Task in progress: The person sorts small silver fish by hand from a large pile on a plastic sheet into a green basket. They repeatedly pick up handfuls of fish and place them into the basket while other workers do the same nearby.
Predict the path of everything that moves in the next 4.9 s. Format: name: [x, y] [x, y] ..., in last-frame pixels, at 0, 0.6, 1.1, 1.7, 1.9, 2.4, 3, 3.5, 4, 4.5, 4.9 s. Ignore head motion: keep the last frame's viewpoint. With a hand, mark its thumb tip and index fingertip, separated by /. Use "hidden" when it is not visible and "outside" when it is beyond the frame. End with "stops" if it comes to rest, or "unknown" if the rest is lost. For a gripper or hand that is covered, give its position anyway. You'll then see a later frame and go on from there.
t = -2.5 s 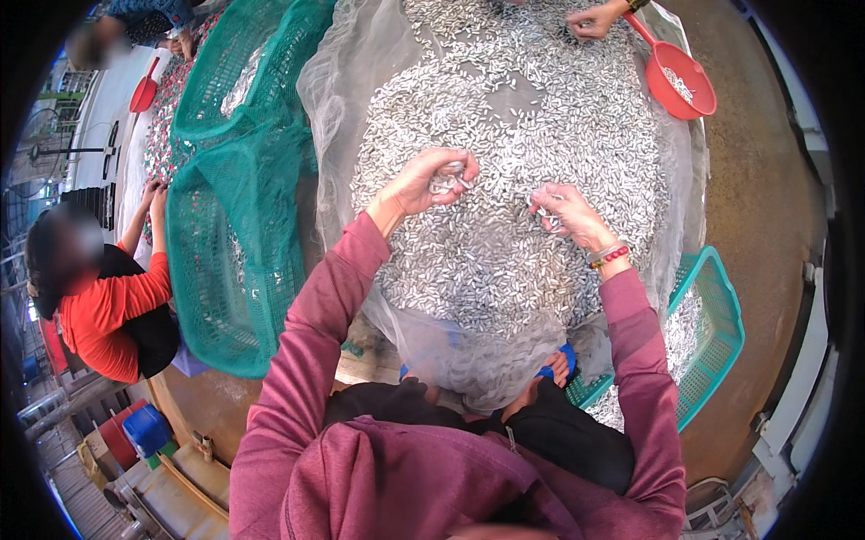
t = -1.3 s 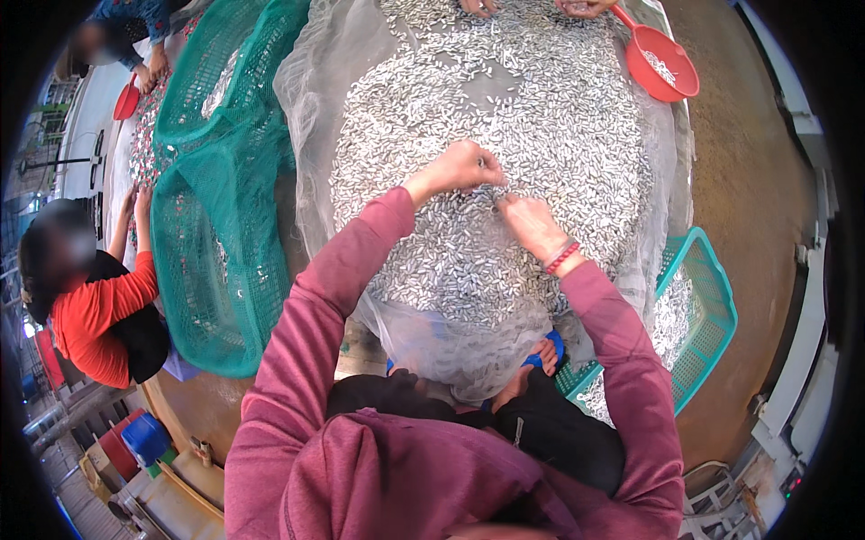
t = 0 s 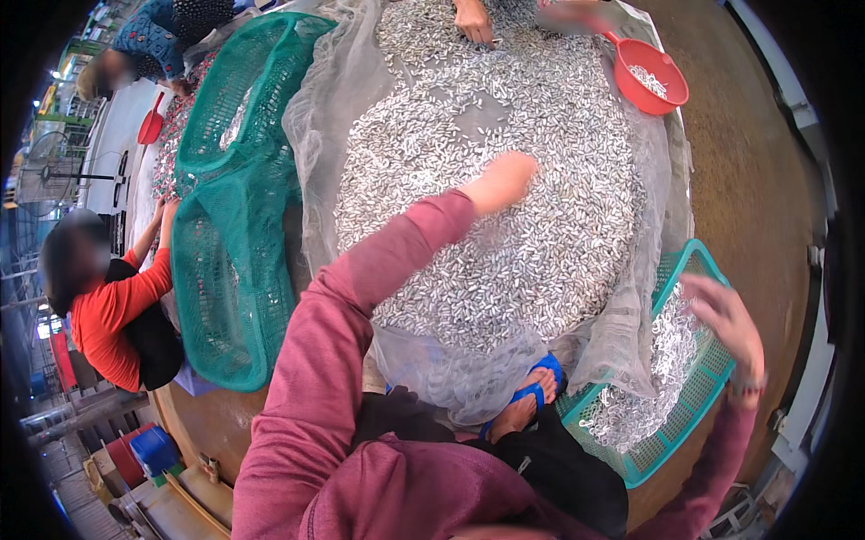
handful of silver pieces: hidden hidden [501, 226] [537, 236] [523, 246] [519, 240] [498, 228] [527, 243] [524, 237] [522, 232] [562, 229]
left hand: [527, 192]/[534, 185] [429, 200]/[435, 197] [439, 211]/[449, 206] [482, 239]/[478, 237] [490, 240]/[487, 231] [465, 270]/[470, 262] [451, 234]/[443, 242] [433, 224]/[422, 214] [432, 182]/[444, 203] [467, 206]/[477, 204] [481, 219]/[475, 209]
right hand: [693, 308]/[684, 282] [471, 226]/[462, 206] [513, 227]/[499, 204] [526, 236]/[520, 217] [520, 242]/[514, 238] [519, 233]/[513, 225] [496, 237]/[493, 221] [515, 223]/[519, 236] [497, 273]/[492, 256] [514, 235]/[514, 230] [565, 212]/[557, 213]

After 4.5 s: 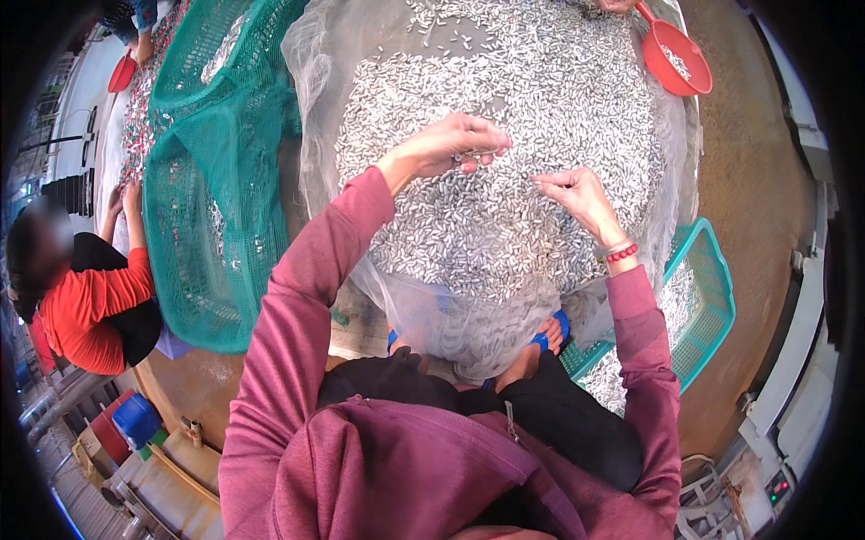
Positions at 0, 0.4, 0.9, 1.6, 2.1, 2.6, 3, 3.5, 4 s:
handful of silver pieces: [547, 182] [596, 186] [560, 172] [659, 393] hidden hidden hidden hidden hidden
left hand: [500, 149]/[508, 148] [501, 164]/[494, 153] [562, 165]/[564, 140] [523, 164]/[524, 161] [497, 150]/[515, 140] [465, 115]/[479, 110] [517, 161]/[513, 156] [496, 154]/[476, 148] [485, 110]/[464, 123]
right hand: [540, 185]/[538, 180] [601, 170]/[593, 170] [567, 151]/[527, 145] [671, 382]/[664, 374] [726, 333]/[726, 324] [516, 166]/[505, 148] [550, 162]/[550, 173] [554, 170]/[546, 168] [502, 192]/[506, 190]

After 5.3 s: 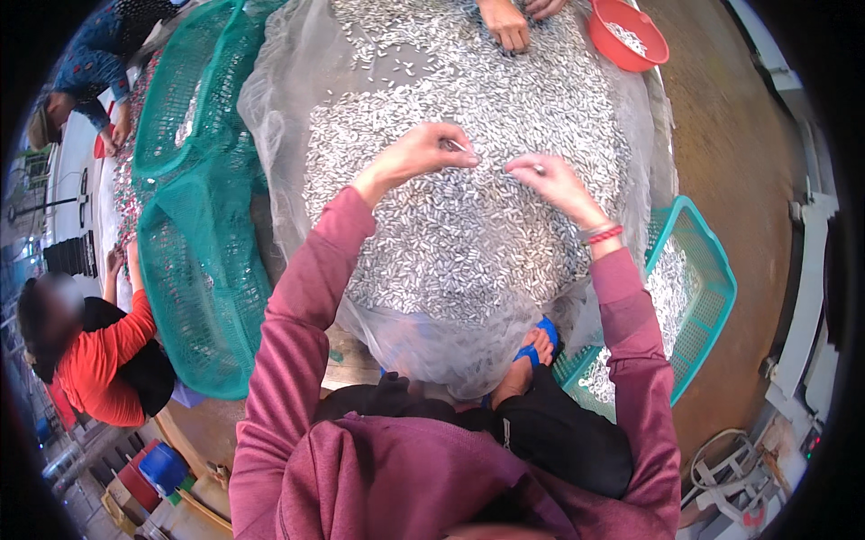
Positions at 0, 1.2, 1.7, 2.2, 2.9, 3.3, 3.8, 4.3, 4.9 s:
handful of silver pieces: [530, 169] [490, 198] [473, 188] [491, 196] hidden hidden hidden [458, 159] [487, 149]
left hand: [473, 158]/[464, 161] [428, 164]/[427, 160] [449, 172]/[447, 167] [481, 198]/[484, 178] [373, 128]/[380, 124] [340, 107]/[352, 112] [396, 117]/[382, 119] [406, 143]/[400, 143] [390, 127]/[405, 129]
right hand: [518, 172]/[511, 166] [498, 185]/[469, 174] [461, 179]/[448, 174] [485, 170]/[457, 174] [443, 110]/[441, 104] [418, 174]/[420, 174] [455, 172]/[461, 152] [469, 166]/[474, 175] [477, 113]/[462, 131]

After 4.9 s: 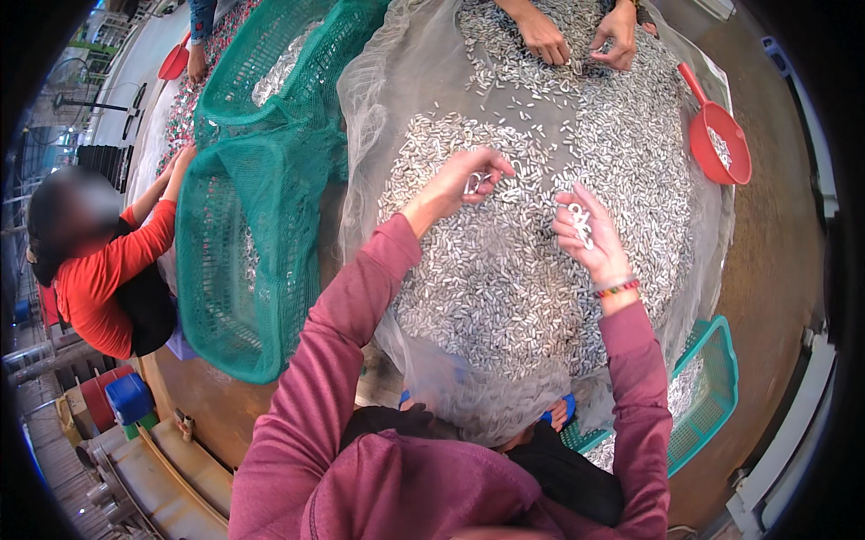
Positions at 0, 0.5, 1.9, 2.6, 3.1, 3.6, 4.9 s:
handful of silver pieces: [578, 224] hidden [601, 269] [529, 236] [552, 244] [555, 275] [591, 220]
left hand: [496, 169]/[507, 175] [488, 195]/[481, 189] [471, 184]/[467, 178] [518, 192]/[514, 189] [509, 226]/[505, 217] [513, 265]/[510, 260] [418, 136]/[436, 142]
right hand: [580, 186]/[561, 199] [527, 176]/[530, 174] [610, 232]/[590, 245] [523, 210]/[508, 215] [535, 231]/[529, 230] [538, 262]/[530, 258] [586, 221]/[593, 215]

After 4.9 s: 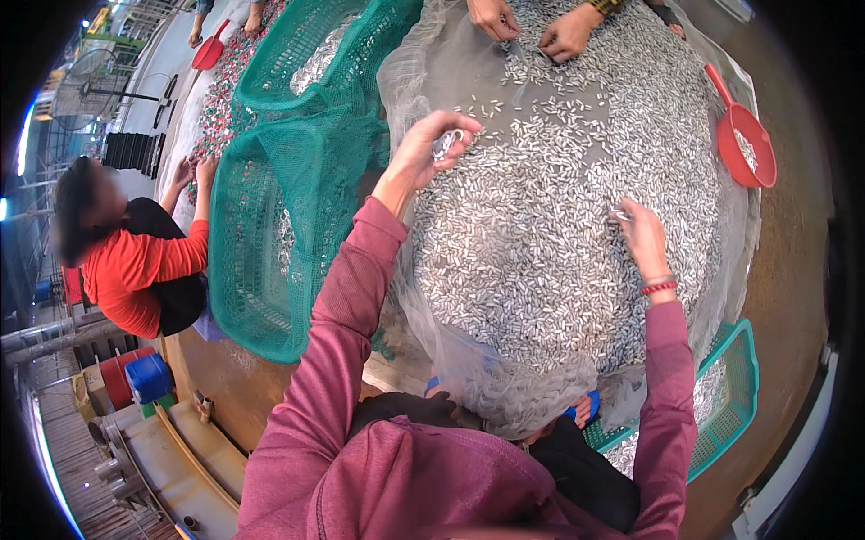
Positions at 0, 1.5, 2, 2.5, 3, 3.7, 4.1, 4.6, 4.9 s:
large pile of small silver pieces: [578, 200] [578, 200] [578, 200] [578, 200] [578, 200] [577, 208] [583, 213] [579, 223] [572, 209]
handful of silver pieces: [622, 216] hidden [660, 259] [668, 263] [608, 266] [701, 493] [692, 498] [687, 503] [679, 499]
left hand: [457, 125]/[474, 132] [511, 202]/[507, 196] [555, 164]/[528, 173] [526, 160]/[520, 150] [619, 254]/[633, 236] [591, 243]/[588, 213] [570, 346]/[604, 345] [546, 145]/[563, 136] [471, 306]/[504, 322]
right hand: [618, 216]/[624, 211] [555, 193]/[554, 185] [675, 229]/[658, 237] [681, 235]/[664, 233] [629, 222]/[601, 205] [727, 484]/[715, 475] [711, 491]/[706, 479] [698, 498]/[700, 483] [683, 501]/[689, 489]

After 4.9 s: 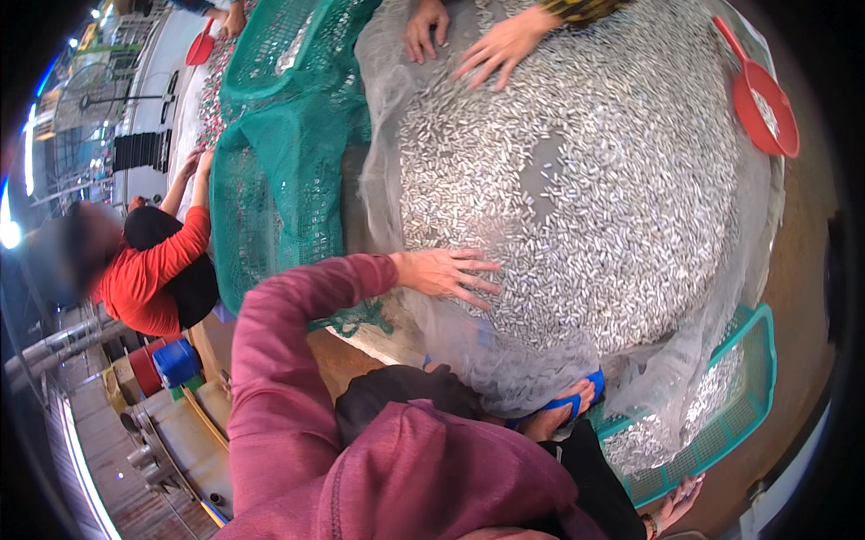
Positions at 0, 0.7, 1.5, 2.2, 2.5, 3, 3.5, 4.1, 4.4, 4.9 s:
white mesh sheet: [561, 219] [561, 219] [561, 219] [561, 219] [561, 219] [561, 219] [561, 219] [561, 219] [576, 217] [587, 303]
large pile of small silver pieces: [570, 173] [576, 164] [585, 158] [581, 192] [576, 182] [577, 199] [569, 160] [569, 160] [569, 129] [681, 105]
handful of silver pieces: [687, 490] [685, 487] [696, 499] [668, 491] [671, 478] [653, 479] hidden hidden hidden hidden
left hand: [465, 279]/[499, 296] [594, 281]/[625, 279] [572, 108]/[597, 87] [572, 157]/[614, 150] [583, 340]/[595, 339] [516, 102]/[546, 75] [422, 299]/[377, 274] [452, 362]/[464, 343] [497, 246]/[502, 280] [206, 496]/[217, 433]
right hand: [690, 493]/[698, 480] [699, 482]/[702, 471] [710, 495]/[711, 485] [685, 483]/[685, 474] [685, 469]/[686, 462] [666, 473]/[665, 468] [701, 325]/[756, 304] [671, 383]/[684, 361] [722, 359]/[724, 342] unknown

